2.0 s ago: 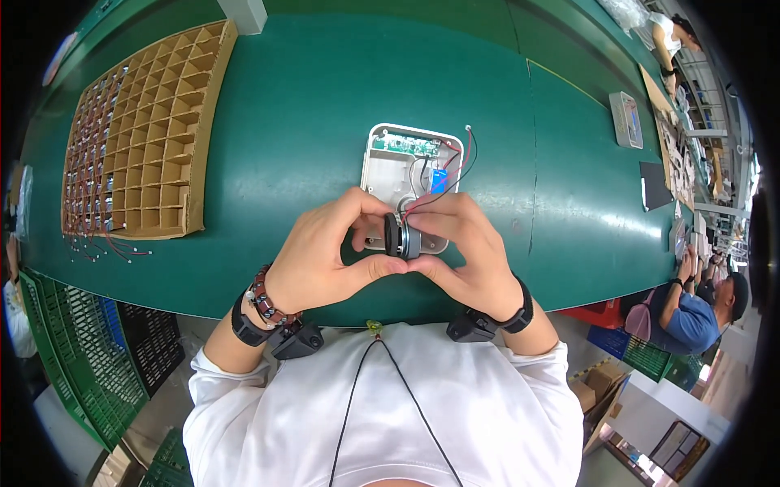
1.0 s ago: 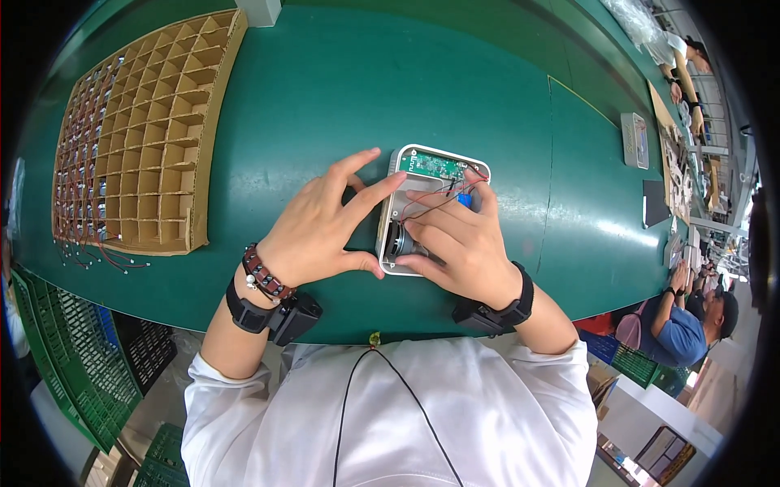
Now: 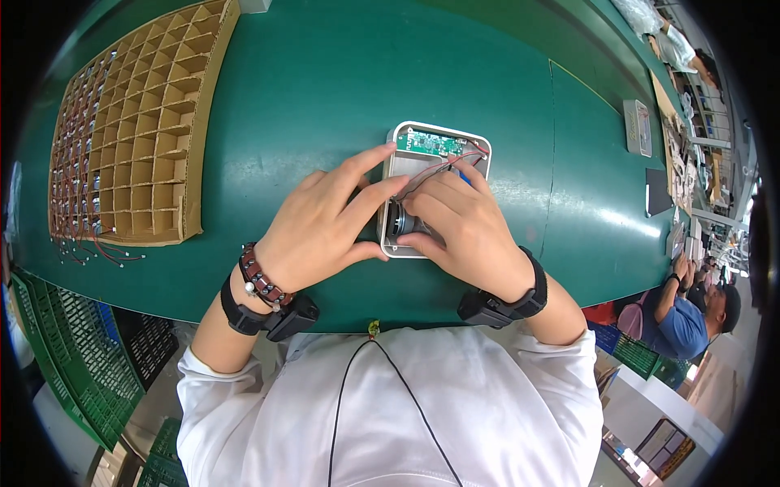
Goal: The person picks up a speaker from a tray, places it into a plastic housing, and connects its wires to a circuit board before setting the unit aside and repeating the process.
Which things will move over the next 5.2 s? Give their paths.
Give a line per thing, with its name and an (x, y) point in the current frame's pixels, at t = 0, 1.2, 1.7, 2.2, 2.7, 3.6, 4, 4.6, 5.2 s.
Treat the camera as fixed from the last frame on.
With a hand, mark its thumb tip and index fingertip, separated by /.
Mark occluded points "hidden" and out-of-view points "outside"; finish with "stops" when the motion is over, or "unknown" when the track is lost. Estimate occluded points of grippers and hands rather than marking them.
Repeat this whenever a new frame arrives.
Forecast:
left hand: (380, 260)/(401, 177) (377, 257)/(382, 239) (375, 242)/(378, 222) (453, 154)/(447, 143) (429, 161)/(414, 162) (429, 142)/(420, 129) (426, 142)/(424, 131) unknown
right hand: (407, 241)/(411, 211) (405, 241)/(410, 213) (410, 229)/(413, 213) (485, 201)/(492, 193) (467, 162)/(472, 154) (462, 178)/(460, 180) (462, 171)/(464, 167) (463, 174)/(469, 171) (463, 177)/(465, 173)

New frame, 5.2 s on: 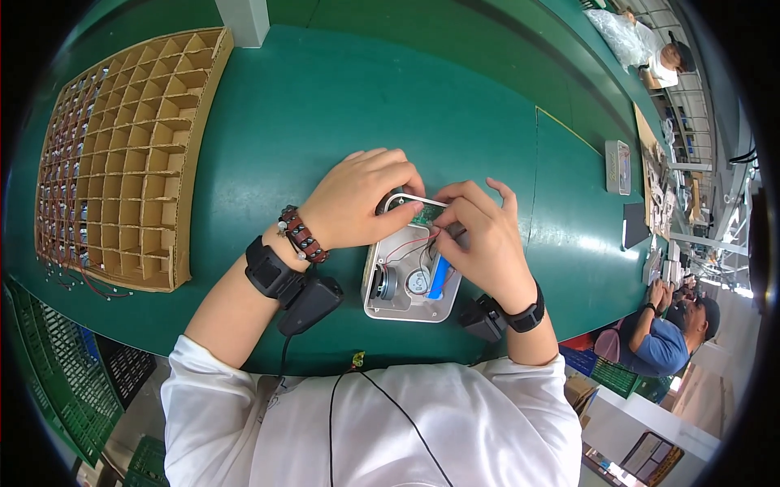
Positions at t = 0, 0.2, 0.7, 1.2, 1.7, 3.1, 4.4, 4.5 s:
white plastic housing with circuit board: (414, 257) (414, 257) (415, 257) (417, 256) (408, 252) (641, 280) stops
left hand: (415, 209)/(409, 194) (413, 207)/(409, 194) (404, 201)/(404, 191) (410, 201)/(402, 191) (404, 202)/(398, 192) (374, 133)/(374, 124) (392, 103)/(391, 104) (382, 107)/(382, 106)
right hand: (444, 230)/(446, 227) (444, 231)/(446, 225) (438, 242)/(442, 232) (433, 254)/(440, 230) (423, 291)/(437, 265) (134, 260)/(105, 243) unknown

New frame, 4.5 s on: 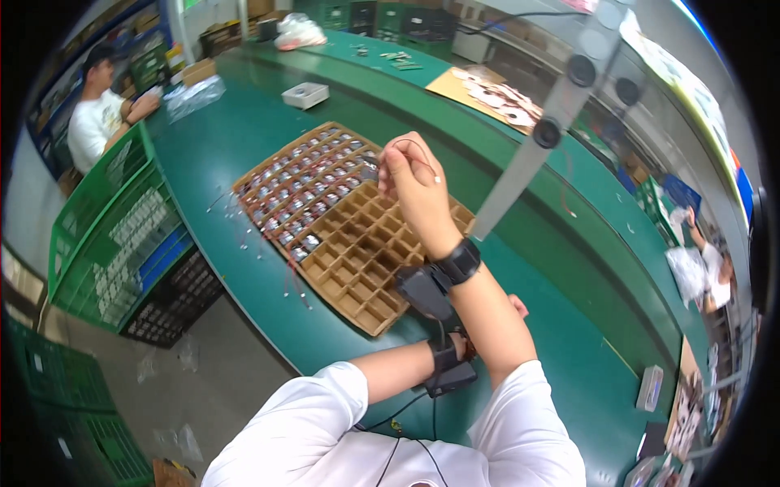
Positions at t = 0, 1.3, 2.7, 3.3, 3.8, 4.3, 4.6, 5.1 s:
round black speaker with wires: (370, 168) (531, 339) (528, 339) stops
left hand: (514, 309)/(513, 308) (512, 351)/(513, 344) (505, 355)/(515, 327) (509, 353)/(521, 328) (508, 350)/(514, 330) (514, 350)/(512, 330) (509, 349)/(513, 331) (507, 348)/(511, 330)
right hand: (361, 149)/(362, 162) (511, 346)/(514, 324) (512, 345)/(512, 325) (516, 345)/(514, 328) (515, 344)/(510, 330) stops

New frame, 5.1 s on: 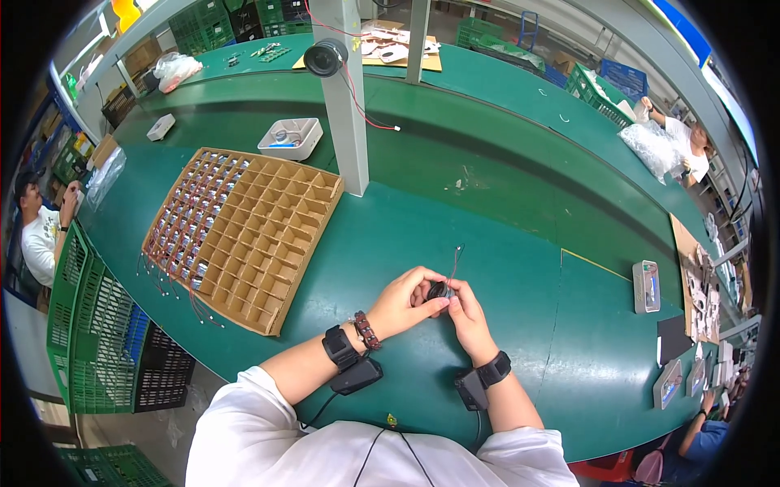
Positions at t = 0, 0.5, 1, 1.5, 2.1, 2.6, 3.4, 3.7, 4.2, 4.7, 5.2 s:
round black speaker with wires: (439, 292) (437, 292) (436, 292) (434, 287) (441, 267) (501, 267) (463, 356) (447, 384) (420, 398) stops
white plastic housing with circuit board: (290, 138) (290, 138) (290, 138) (290, 138) (370, 147) (464, 317) (436, 367) (437, 384) (438, 378) stops
left hand: (441, 302)/(441, 281) (441, 303)/(441, 280) (440, 303)/(441, 281) (435, 296)/(435, 276) (384, 166)/(386, 153) (422, 338)/(435, 336) (407, 366)/(399, 323) (412, 400)/(409, 343) (414, 421)/(417, 380) (397, 424)/(418, 371) (399, 419)/(413, 370)
right hand: (447, 295)/(440, 282) (446, 295)/(439, 281) (444, 295)/(438, 284) (444, 288)/(434, 280) (458, 258)/(440, 260) (519, 267)/(501, 263) (462, 368)/(475, 338) (443, 401)/(455, 369) (420, 419)/(433, 384) (423, 413)/(430, 392) (422, 414)/(427, 390)

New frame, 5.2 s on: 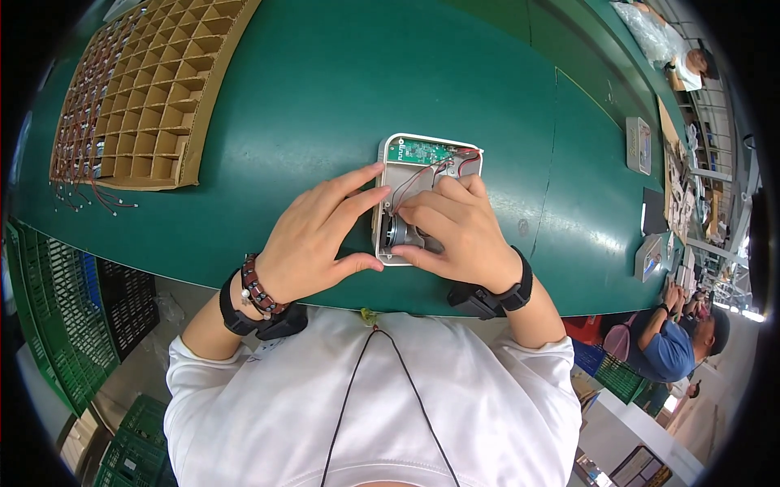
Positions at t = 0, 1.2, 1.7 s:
left hand: (374, 264)/(387, 189) (376, 265)/(381, 237) (373, 264)/(377, 234)

